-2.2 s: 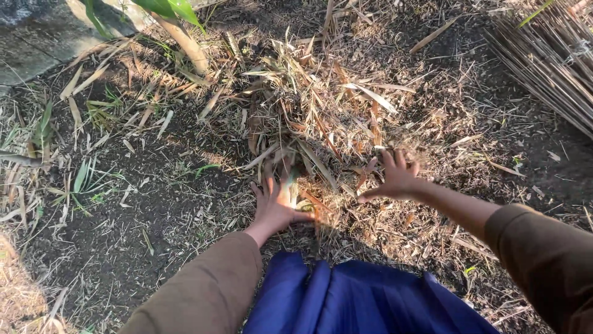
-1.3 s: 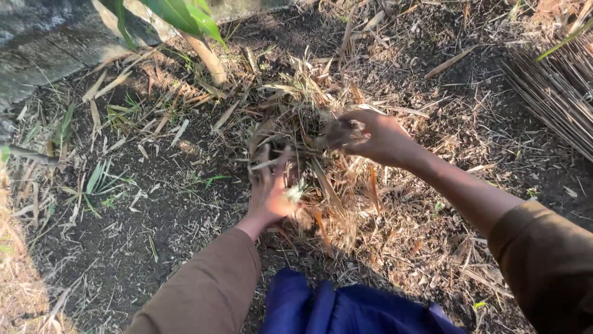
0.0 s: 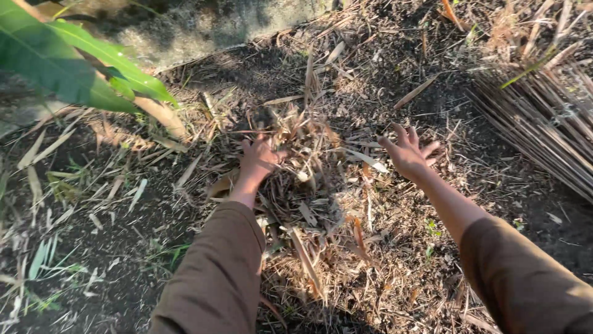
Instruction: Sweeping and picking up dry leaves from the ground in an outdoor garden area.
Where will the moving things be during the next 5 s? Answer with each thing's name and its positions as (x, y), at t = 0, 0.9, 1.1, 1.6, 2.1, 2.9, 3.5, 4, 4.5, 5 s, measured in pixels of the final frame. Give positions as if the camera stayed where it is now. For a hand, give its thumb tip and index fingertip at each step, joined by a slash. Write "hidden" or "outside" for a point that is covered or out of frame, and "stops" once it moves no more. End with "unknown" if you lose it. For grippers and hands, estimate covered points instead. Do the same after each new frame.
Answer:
bunch of dry leaves: (301, 181) (283, 208) (279, 229) (289, 230) (284, 220) (281, 219) (287, 217) (283, 222) (263, 239) (271, 234)
left hand: (288, 150)/(281, 130) (271, 188)/(267, 184) (279, 221)/(272, 186) (302, 259)/(287, 200) (284, 224)/(279, 217) (286, 214)/(287, 214) (282, 224)/(294, 196) (281, 239)/(273, 195) (252, 210)/(263, 186) (267, 188)/(236, 170)
right hand: (379, 140)/(396, 125) (293, 211)/(304, 170) (291, 245)/(294, 198) (315, 239)/(312, 243) (334, 111)/(351, 92) (295, 125)/(310, 108) (308, 194)/(309, 158) (300, 191)/(315, 191) (287, 286)/(288, 233) (293, 276)/(285, 233)

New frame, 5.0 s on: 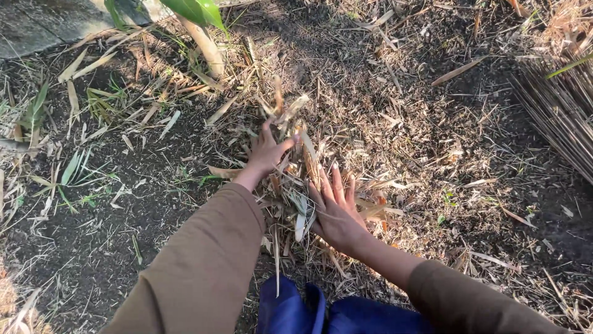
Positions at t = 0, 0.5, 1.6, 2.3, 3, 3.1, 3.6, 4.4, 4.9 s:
bunch of dry leaves: (296, 181) (300, 189) (327, 203) (322, 201) (313, 201) (314, 203) (315, 195) (303, 184) (316, 178)
left hand: (300, 138)/(270, 117) (326, 155)/(280, 107) (321, 255)/(367, 203) (325, 248)/(366, 200) (312, 198)/(358, 191) (315, 198)/(351, 192) (319, 226)/(338, 185) (280, 172)/(256, 177) (329, 191)/(285, 157)
right hand: (313, 222)/(312, 181) (312, 222)/(309, 182) (463, 269)/(471, 241) (455, 292)/(456, 283) (381, 229)/(383, 223) (356, 217)/(355, 207) (318, 217)/(326, 160) (312, 214)/(322, 165) (322, 219)/(330, 164)

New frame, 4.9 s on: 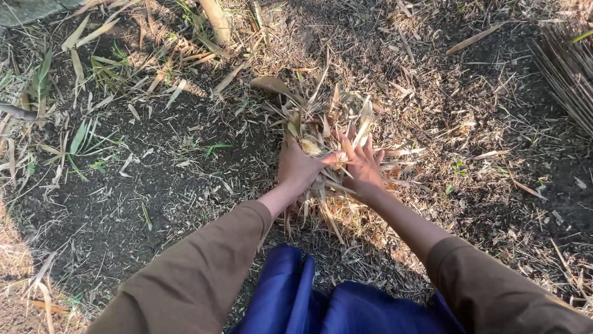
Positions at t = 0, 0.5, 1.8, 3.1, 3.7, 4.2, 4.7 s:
bunch of dry leaves: (324, 144) (329, 141) (323, 142) (313, 160) (305, 165) (313, 147) (396, 128)
left hand: (337, 156)/(293, 123) (330, 146)/(285, 128) (322, 148)/(281, 126) (308, 152)/(307, 157) (295, 150)/(298, 151) (303, 128)/(305, 140) (384, 79)/(402, 94)
right hand: (330, 186)/(338, 130) (331, 160)/(348, 125) (362, 105)/(376, 77) (333, 136)/(351, 135) (321, 141)/(313, 156) (333, 126)/(325, 140) (462, 153)/(431, 96)

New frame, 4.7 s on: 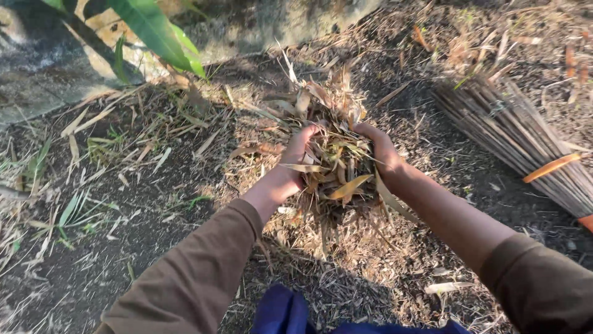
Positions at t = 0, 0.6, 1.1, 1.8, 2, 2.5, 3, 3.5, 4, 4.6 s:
bunch of dry leaves: (332, 156) (430, 135) (543, 133) hidden hidden hidden hidden hidden hidden hidden
left hand: (316, 124)/(334, 134) (422, 85)/(400, 100) (530, 49)/(516, 56) unknown
right hand: (377, 165)/(348, 131) (469, 115)/(452, 121) outside unknown

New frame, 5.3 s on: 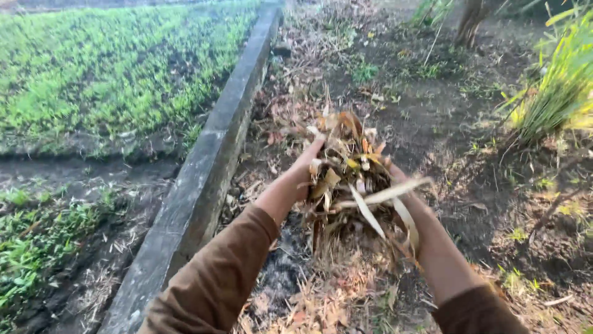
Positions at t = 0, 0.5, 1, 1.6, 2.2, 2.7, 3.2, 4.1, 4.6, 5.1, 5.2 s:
bunch of dry leaves: (350, 184) (372, 121) (379, 61) (401, 20) outside outside outside outside outside outside outside
left hand: (322, 136)/(333, 156) (356, 78)/(364, 97) (367, 29)/(375, 40) outside outside outside outside outside outside outside outside
right hand: (385, 153)/(373, 152) (399, 113)/(387, 117) (401, 54)/(388, 58) (419, 17)/(412, 24) outside/(397, 3) outside outside outside outside outside outside

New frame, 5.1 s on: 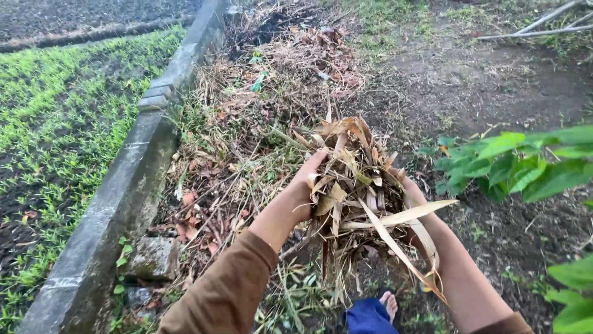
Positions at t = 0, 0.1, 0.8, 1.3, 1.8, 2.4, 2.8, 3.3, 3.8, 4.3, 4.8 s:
bunch of dry leaves: (357, 190) (368, 170) (396, 79) (387, 31) outside outside outside outside outside outside outside
left hand: (327, 149)/(344, 161) (345, 125)/(360, 137) (386, 28)/(398, 39) outside outside outside outside outside outside outside outside
right hand: (398, 169)/(384, 169) (409, 151)/(394, 153) (426, 71)/(411, 81) (414, 28)/(403, 33) outside/(403, 2) outside outside outside outside outside outside

